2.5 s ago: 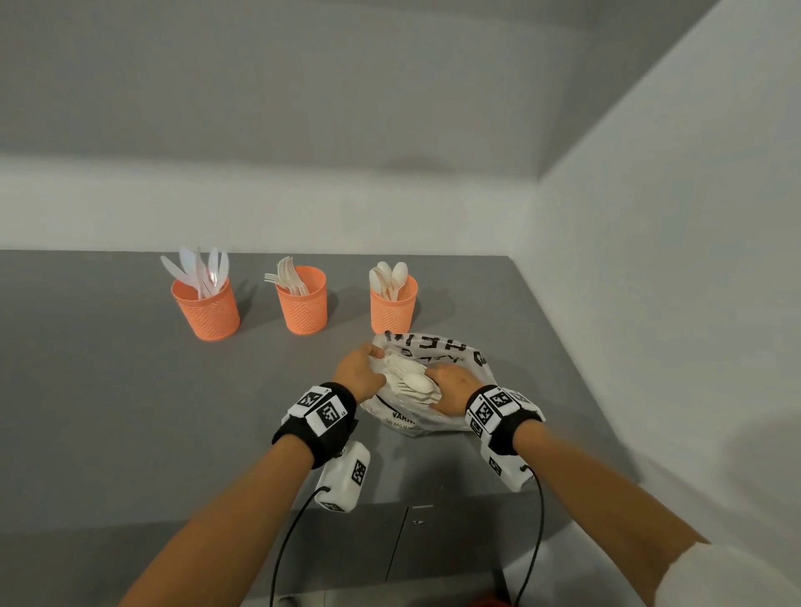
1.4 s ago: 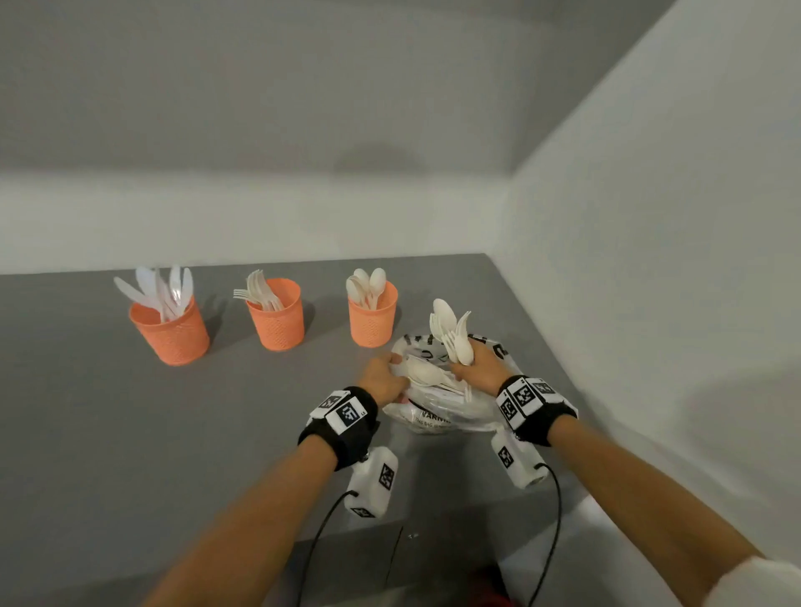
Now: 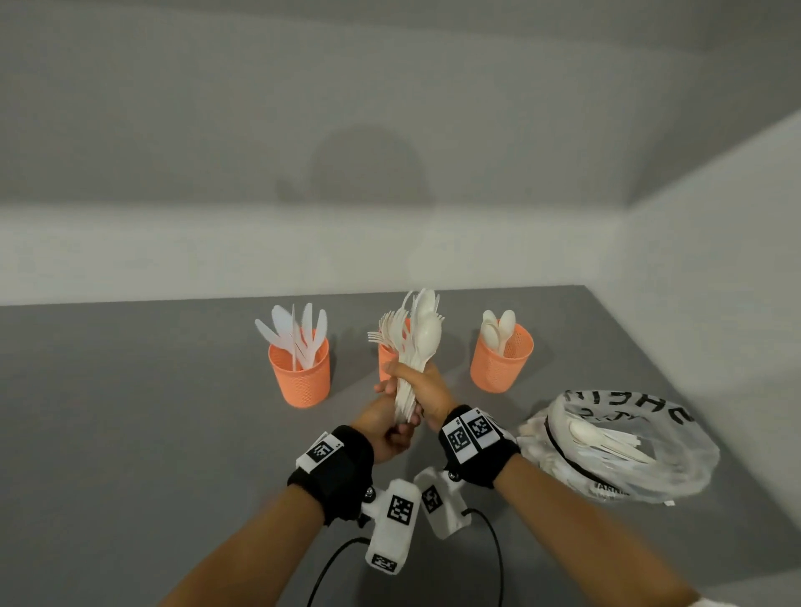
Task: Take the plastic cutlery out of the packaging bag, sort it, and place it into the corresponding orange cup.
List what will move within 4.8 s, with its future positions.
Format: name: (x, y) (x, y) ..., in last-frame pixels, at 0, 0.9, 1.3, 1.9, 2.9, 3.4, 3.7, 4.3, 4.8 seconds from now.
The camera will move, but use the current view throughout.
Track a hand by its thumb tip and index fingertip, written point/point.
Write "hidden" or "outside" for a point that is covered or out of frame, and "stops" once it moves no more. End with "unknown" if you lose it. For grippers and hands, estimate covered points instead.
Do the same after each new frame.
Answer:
bunch of white plastic cutlery: (416, 353) (421, 364) (417, 354) (403, 362) (401, 346) (395, 349) (396, 350) (395, 357) (400, 359)
white plastic knife: hidden hidden hidden (370, 349) (295, 323) hidden hidden hidden hidden
white plastic knife: hidden hidden hidden hidden hidden hidden hidden (325, 265) (294, 335)
left hand: (402, 381)/(417, 405) (443, 407)/(439, 423) (408, 345)/(394, 343) (373, 344)/(376, 342) (297, 318)/(292, 287) (367, 305)/(363, 311) (377, 317)/(371, 320) (272, 220)/(259, 206) (287, 324)/(286, 311)
right hand: (381, 368)/(389, 361) (393, 378)/(389, 372) (399, 372)/(401, 359) (383, 386)/(381, 367) (393, 362)/(400, 344) (396, 370)/(399, 353) (387, 378)/(393, 351) (384, 374)/(383, 359) (379, 359)/(380, 374)

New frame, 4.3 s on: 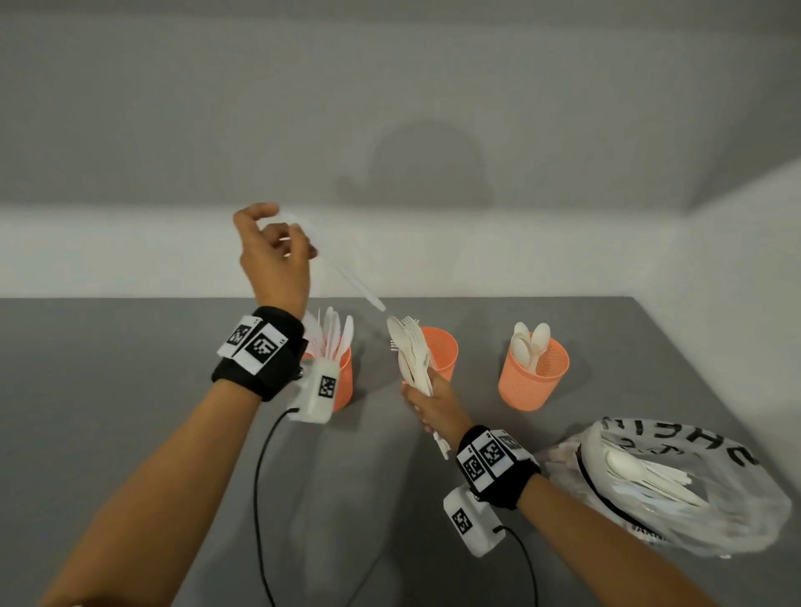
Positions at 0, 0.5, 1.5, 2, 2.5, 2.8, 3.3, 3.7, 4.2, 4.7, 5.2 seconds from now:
bunch of white plastic cutlery: (416, 369) (421, 372) (419, 370) (424, 367) (439, 370) (436, 386) (420, 389) (453, 380) (433, 375) (462, 390) (455, 390)
white plastic knife: (344, 273) (316, 340) hidden hidden hidden hidden hidden hidden hidden hidden hidden
white plastic knife: hidden hidden hidden (392, 301) (345, 339) hidden hidden hidden hidden hidden hidden
bunch of white plastic forks: hidden hidden hidden hidden hidden (374, 383) (375, 385) (376, 386) (393, 360) (334, 324) (397, 381)
left hand: (292, 227)/(279, 213) (309, 329)/(309, 316) (415, 336)/(405, 316) (357, 241)/(354, 253) (352, 343)/(360, 355) (408, 340)/(410, 365) (427, 357)/(418, 348) (382, 352)/(399, 353) (421, 333)/(424, 349) (340, 290)/(345, 292) (441, 352)/(433, 370)
right hand: (403, 386)/(403, 371) (399, 370)/(399, 386) (404, 386)/(400, 364) (401, 368)/(402, 368) (418, 364)/(436, 393) (409, 379)/(426, 407) (400, 395)/(398, 395) (436, 359)/(434, 374) (417, 383)/(415, 362) (441, 373)/(425, 380) (436, 361)/(418, 378)

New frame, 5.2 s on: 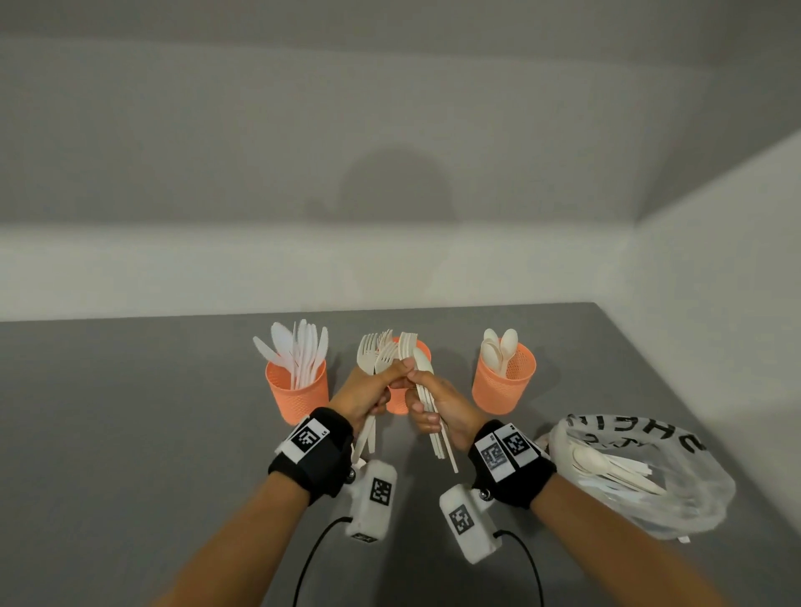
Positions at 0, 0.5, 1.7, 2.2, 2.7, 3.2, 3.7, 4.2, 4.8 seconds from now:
bunch of white plastic cutlery: (427, 394) (431, 402) (546, 333) (504, 347) hidden hidden hidden hidden hidden
white plastic spoon: (356, 456) (356, 456) (356, 456) (356, 456) (356, 456) (356, 456) (356, 456) (361, 459) (593, 338)
bunch of white plastic forks: (370, 388) (383, 385) (391, 319) (412, 336) (408, 342) (404, 348) (400, 353) stops
left hand: (412, 358)/(405, 376) (415, 352)/(410, 376) (393, 269)/(397, 281) (419, 330)/(423, 317) (439, 343)/(421, 331) (437, 336)/(415, 299) (384, 369)/(394, 363) (329, 422)/(338, 416) (506, 426)/(519, 423)
right hand: (407, 367)/(391, 385) (405, 368)/(393, 388) (568, 294)/(541, 320) (499, 338)/(506, 334) (508, 334)/(509, 324) (512, 332)/(525, 321) (406, 392)/(410, 388) (380, 464)/(396, 457) (633, 322)/(632, 329)

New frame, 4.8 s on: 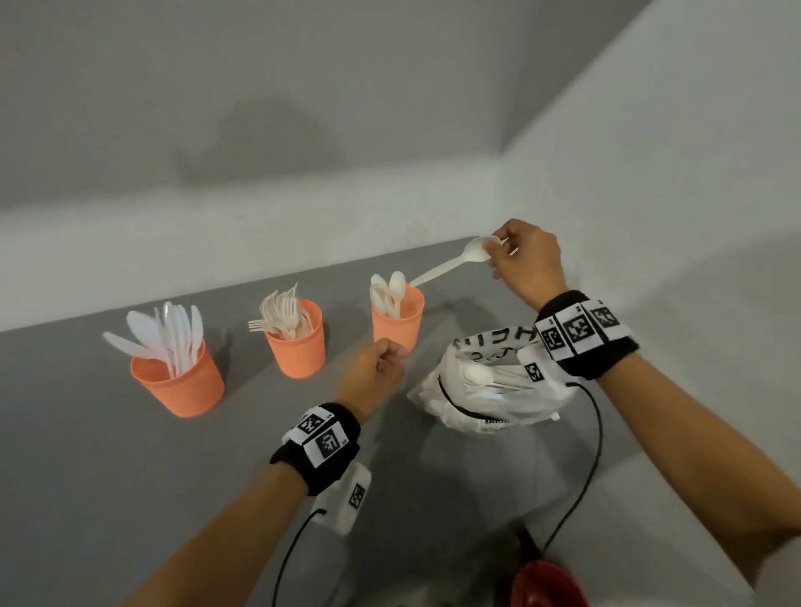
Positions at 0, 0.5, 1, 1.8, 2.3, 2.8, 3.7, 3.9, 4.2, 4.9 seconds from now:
clear plastic bag with black lettering: (494, 382) (494, 382) (512, 383) (506, 390) (497, 389) (492, 383) (493, 392) (494, 390) (491, 384) (491, 384)
white plastic spoon: (453, 263) (419, 294) hidden hidden hidden hidden hidden hidden hidden hidden
bunch of white plastic cutlery: hidden hidden hidden (467, 381) (461, 384) (472, 367) (484, 345) (511, 324) (490, 313) (339, 322)
left hand: (395, 362)/(406, 357) (466, 379)/(462, 365) (459, 386)/(452, 359) (437, 387)/(451, 350) (428, 383)/(438, 349) (433, 365)/(439, 341) (435, 380)/(439, 352) (442, 377)/(446, 357) (432, 335)/(447, 343) (306, 340)/(326, 355)
right hand: (487, 242)/(488, 249) (428, 273)/(425, 281) (439, 299)/(433, 302) (487, 411)/(472, 371) (471, 406)/(469, 381) (479, 389)/(467, 364) (482, 371)/(476, 351) (493, 338)/(501, 335) (472, 301)/(476, 296) (310, 334)/(310, 332)

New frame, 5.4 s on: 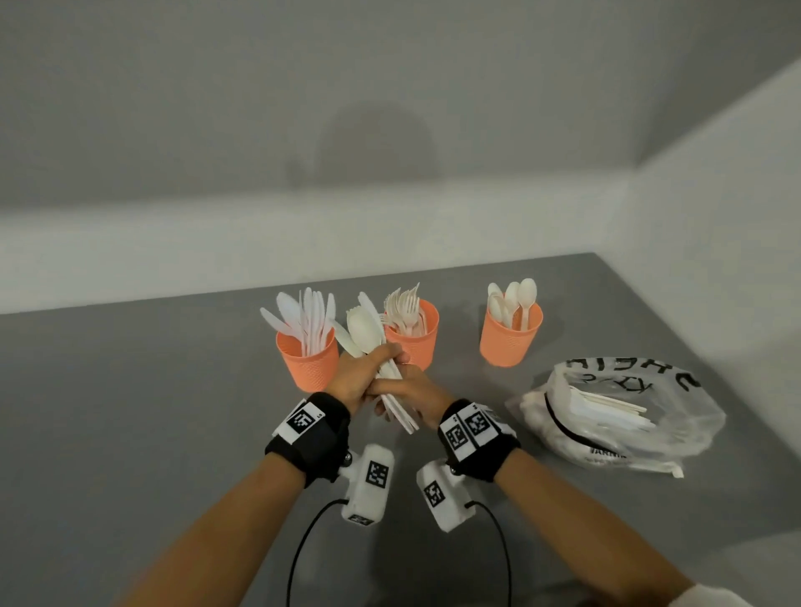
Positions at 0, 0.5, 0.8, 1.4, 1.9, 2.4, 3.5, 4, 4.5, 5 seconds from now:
bunch of white plastic cutlery: (379, 360) (385, 355) (391, 340) (417, 339) (426, 336) (428, 340) (419, 354) (425, 348) (434, 352) (433, 347)
bunch of white plastic knives: hidden hidden hidden (344, 281) (411, 316) (400, 305) (372, 299) (369, 324) (281, 267) (302, 314)
left hand: (400, 345)/(404, 356) (369, 315)/(355, 314) (378, 312)/(367, 313) (356, 267)/(358, 278) (428, 318)/(423, 323) (412, 296)/(400, 294) (392, 289)/(395, 292) (389, 310)/(399, 327) (289, 247)/(302, 261) (304, 287)/(298, 285)
right hand: (365, 390)/(362, 386) (370, 377)/(363, 370) (382, 363)/(375, 353) (408, 366)/(406, 354) (400, 356)/(408, 337) (406, 354)/(418, 333) (398, 344)/(391, 352) (410, 335)/(389, 348) (414, 343)/(401, 349) (412, 340)/(398, 337)

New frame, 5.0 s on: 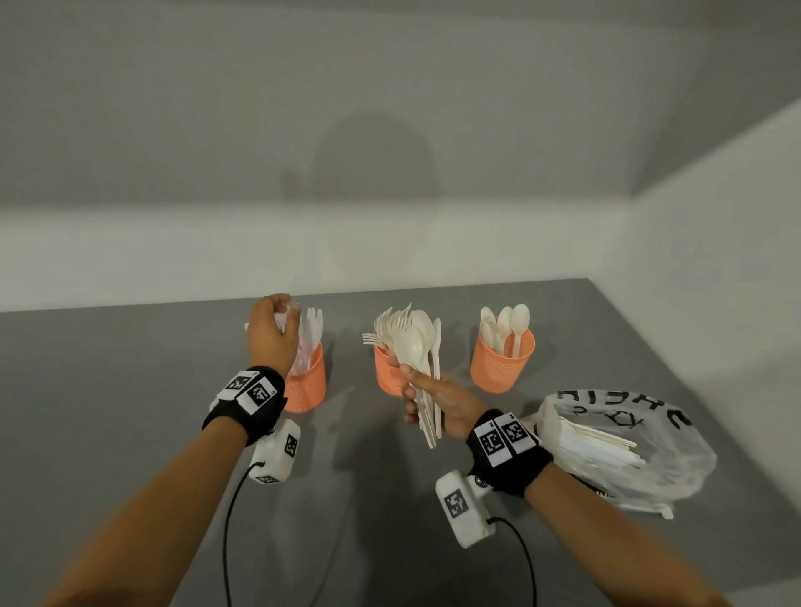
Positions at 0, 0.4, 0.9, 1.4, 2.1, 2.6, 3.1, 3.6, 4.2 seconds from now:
bunch of white plastic cutlery: (422, 373) (394, 374) (410, 365) (427, 373) (427, 374) (434, 372) (432, 370) (435, 377) (432, 364)
bunch of white plastic knives: (288, 332) (266, 352) stops
bunch of white plastic forks: hidden hidden hidden hidden (375, 329) (369, 333) (374, 372) (386, 343) (376, 370)
left hand: (292, 304)/(286, 302) (407, 347)/(403, 343) (418, 323)/(401, 330) (410, 325)/(406, 335) (397, 318)/(397, 310) (383, 316)/(381, 323) (371, 323)/(392, 344) (410, 328)/(404, 324) (402, 316)/(391, 350)
right hand: (400, 365)/(387, 361) (365, 382)/(387, 396) (396, 380)/(397, 384) (408, 358)/(404, 383) (409, 355)/(399, 375) (418, 356)/(404, 372) (415, 352)/(388, 358) (413, 360)/(393, 363) (415, 359)/(408, 375)

